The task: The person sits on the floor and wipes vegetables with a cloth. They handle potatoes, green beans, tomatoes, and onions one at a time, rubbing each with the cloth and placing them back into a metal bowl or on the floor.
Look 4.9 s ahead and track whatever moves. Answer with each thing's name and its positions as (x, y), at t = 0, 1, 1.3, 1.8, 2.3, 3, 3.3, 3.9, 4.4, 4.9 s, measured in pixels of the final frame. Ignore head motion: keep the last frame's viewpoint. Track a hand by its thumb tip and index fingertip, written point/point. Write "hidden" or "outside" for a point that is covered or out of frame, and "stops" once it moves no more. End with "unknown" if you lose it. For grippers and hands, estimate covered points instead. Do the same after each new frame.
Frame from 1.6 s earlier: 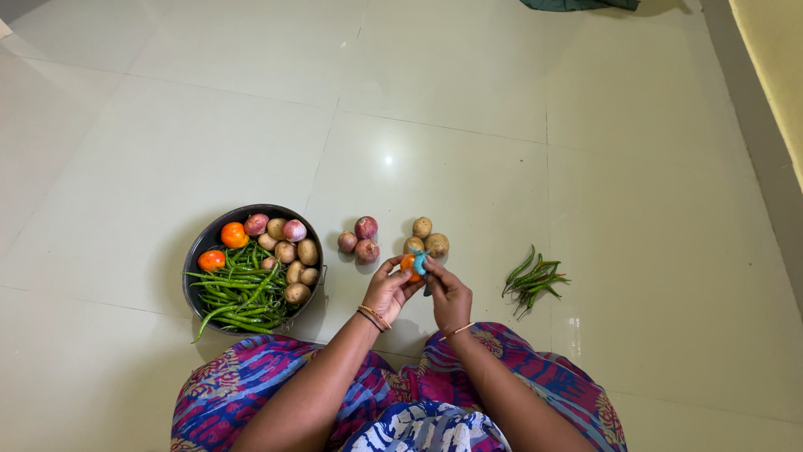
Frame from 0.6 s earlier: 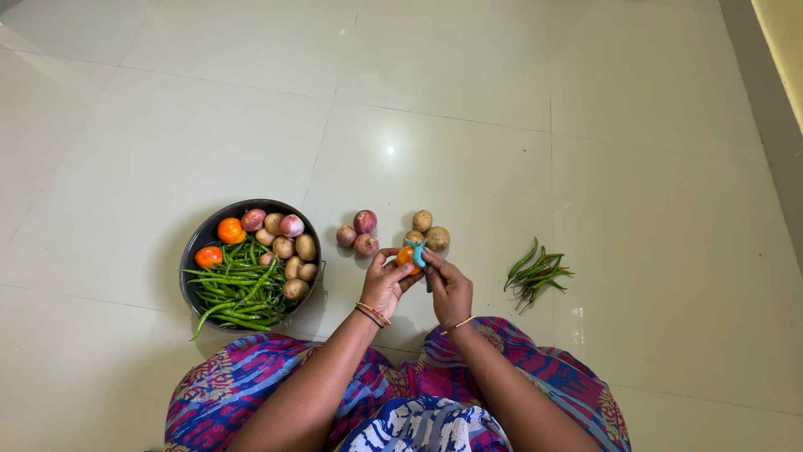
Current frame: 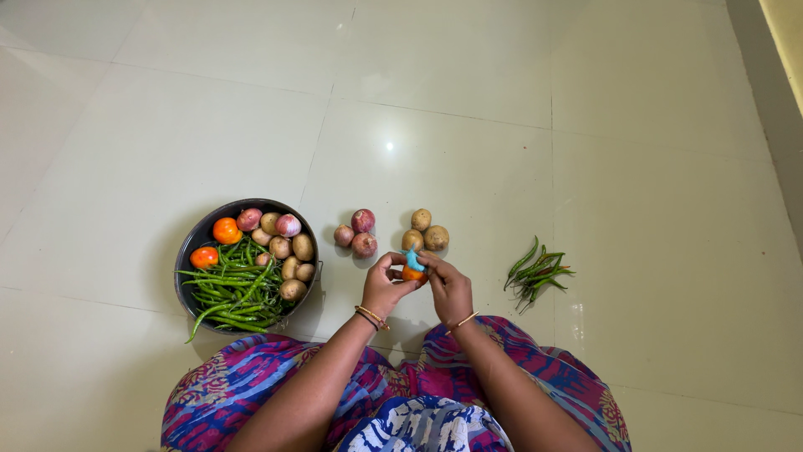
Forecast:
small blue cloth: (414, 261) (408, 259) (427, 254) (407, 262) (426, 254) (411, 256) (428, 252) (411, 255) (422, 255) (408, 261)
left hand: (419, 282)/(410, 263) (418, 279)/(406, 258) (417, 281)/(409, 254) (417, 279)/(404, 258) (416, 275)/(407, 252) (420, 280)/(409, 259) (415, 273)/(407, 250) (417, 276)/(409, 255) (410, 268)/(400, 248) (418, 277)/(408, 258)

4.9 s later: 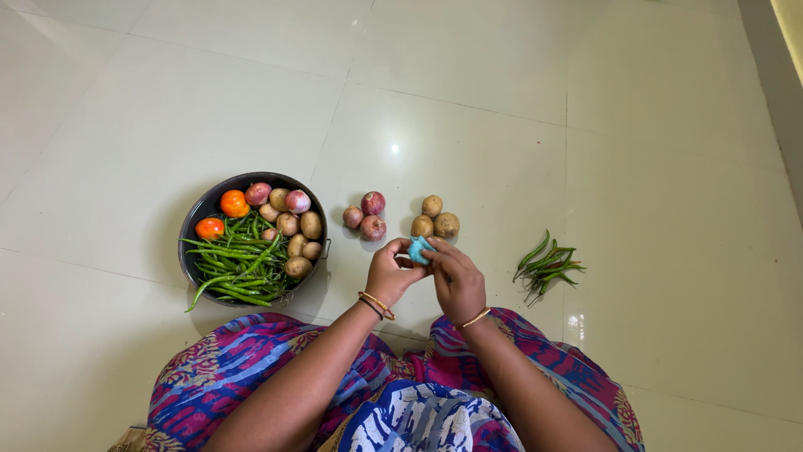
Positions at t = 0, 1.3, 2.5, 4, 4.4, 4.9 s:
orange tomato: (419, 259) (433, 264) (436, 256) (423, 244) (420, 256) (440, 256)
small blue cloth: (420, 250) (431, 243) (442, 235) (438, 238) (421, 246) (446, 239)
right hand: (436, 263)/(428, 251) (450, 251)/(436, 242) (456, 243)/(443, 238) (444, 252)/(444, 236) (438, 258)/(433, 248) (460, 246)/(449, 237)

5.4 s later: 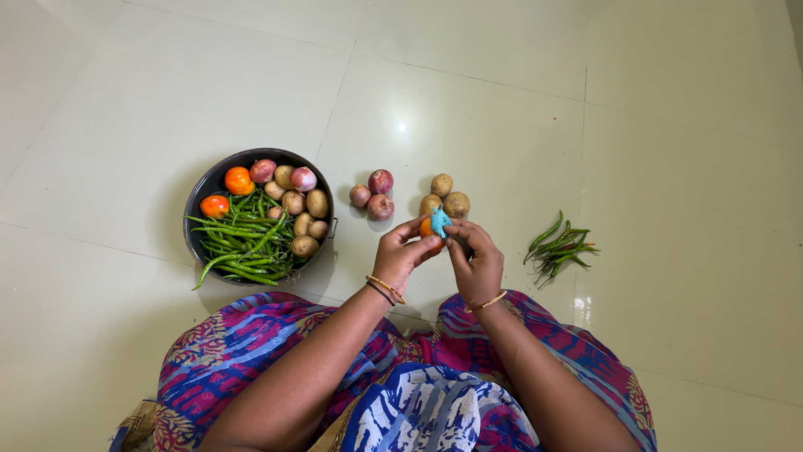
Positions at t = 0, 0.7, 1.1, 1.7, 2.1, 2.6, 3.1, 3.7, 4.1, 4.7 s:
orange tomato: (430, 230) (443, 236) (430, 232) (447, 246) (438, 233) (435, 234) (450, 252) (436, 242) (449, 250) (431, 238)
small blue cloth: (440, 223) (458, 239) (436, 222) (446, 224) (456, 235) (440, 224) (447, 231) (436, 229) (446, 230) (435, 227)
left hand: (433, 238)/(431, 218) (437, 242)/(439, 225) (440, 243)/(433, 223) (449, 259)/(446, 232) (434, 237)/(431, 220) (441, 243)/(432, 225) (449, 257)/(438, 230) (446, 250)/(442, 238) (453, 264)/(444, 237) (442, 248)/(433, 233)
right hand: (451, 239)/(451, 229) (472, 231)/(456, 226) (451, 239)/(446, 225) (464, 229)/(453, 225) (462, 231)/(452, 224) (451, 238)/(447, 224) (466, 230)/(451, 228) (453, 237)/(447, 230) (466, 228)/(450, 229) (452, 239)/(448, 223)

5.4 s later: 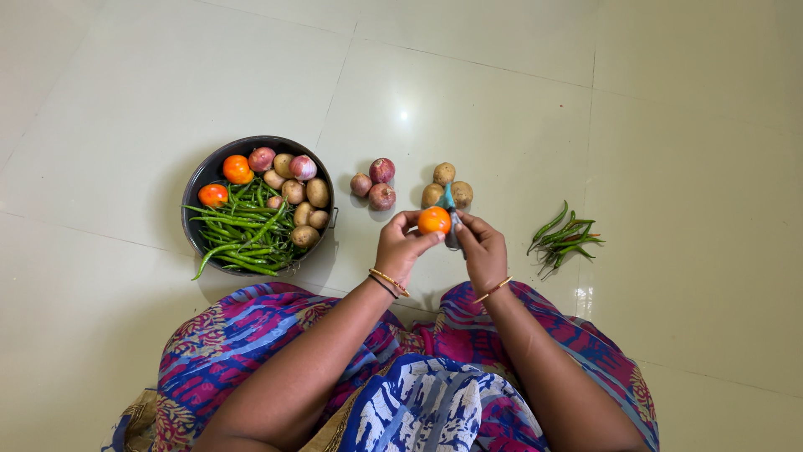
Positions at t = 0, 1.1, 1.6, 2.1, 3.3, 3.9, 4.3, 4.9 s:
orange tomato: (434, 222) (452, 242) (430, 224) (446, 245) (443, 237) (433, 240) (450, 242) (426, 237)
small blue cloth: (452, 215) (447, 217) (441, 210) (436, 222) (446, 215) (431, 221) (446, 219) (430, 218)
left hand: (440, 235)/(428, 215) (455, 260)/(445, 231) (440, 233)/(423, 221) (451, 258)/(443, 230) (447, 253)/(435, 228) (446, 251)/(432, 228) (453, 260)/(441, 232) (443, 245)/(426, 232)
right hand: (457, 224)/(452, 212) (466, 218)/(454, 221) (452, 231)/(451, 216) (462, 227)/(454, 221) (461, 226)/(447, 227) (445, 237)/(440, 226) (466, 221)/(453, 225) (443, 238)/(441, 224)

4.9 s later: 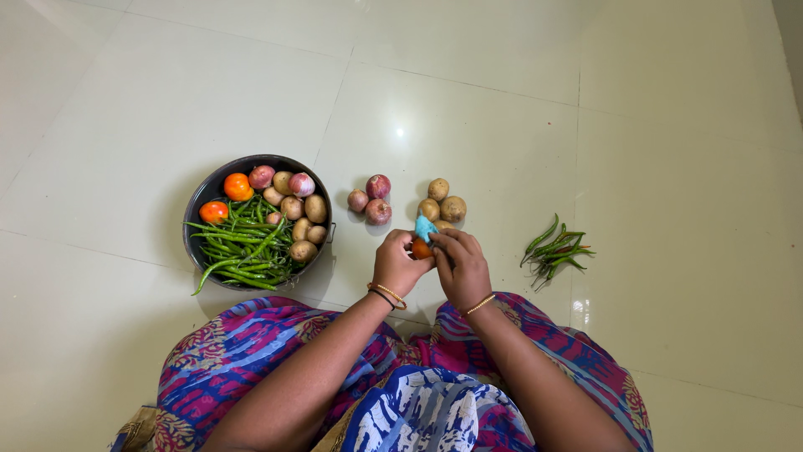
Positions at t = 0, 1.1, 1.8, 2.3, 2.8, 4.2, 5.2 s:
orange tomato: (422, 247) (427, 240) (420, 239) (443, 260) (418, 233) (406, 225) (425, 232)
left hand: (439, 255)/(422, 243) (438, 252)/(424, 238) (430, 247)/(418, 235) (447, 273)/(440, 252) (427, 243)/(416, 229) (418, 235)/(397, 221) (428, 242)/(426, 231)
right hand: (438, 248)/(435, 234) (446, 243)/(442, 229) (442, 246)/(439, 233) (456, 234)/(446, 234) (444, 246)/(441, 233) (456, 243)/(450, 236) (444, 242)/(439, 220)

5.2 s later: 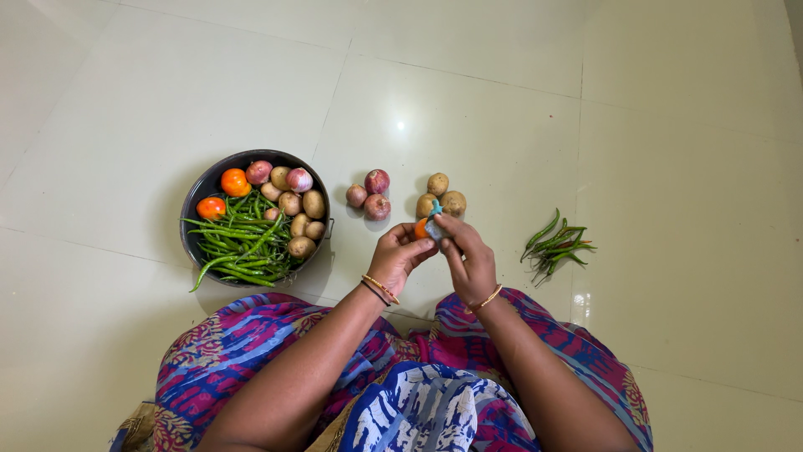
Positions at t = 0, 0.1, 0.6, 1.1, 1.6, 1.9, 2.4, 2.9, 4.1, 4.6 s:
orange tomato: (425, 230) (425, 231) (440, 243) (441, 239) (430, 237) (437, 240) (421, 226) (433, 242) (434, 243) (446, 244)
small blue cloth: (437, 225) (435, 225) (460, 237) (458, 227) (446, 234) (457, 230) (445, 231) (448, 234) (447, 237) (457, 229)
left hand: (428, 240)/(426, 228) (430, 241)/(429, 229) (442, 258)/(444, 239) (435, 245)/(437, 233) (437, 249)/(433, 228) (442, 257)/(434, 228) (429, 241)/(419, 220) (438, 257)/(431, 230) (444, 254)/(432, 231) (448, 261)/(439, 231)
right hand: (445, 240)/(439, 217) (444, 240)/(437, 220) (452, 234)/(455, 225) (468, 224)/(457, 214) (443, 239)/(445, 218) (456, 226)/(451, 216) (443, 237)/(448, 220) (447, 235)/(446, 220) (445, 239)/(446, 222) (467, 223)/(452, 225)

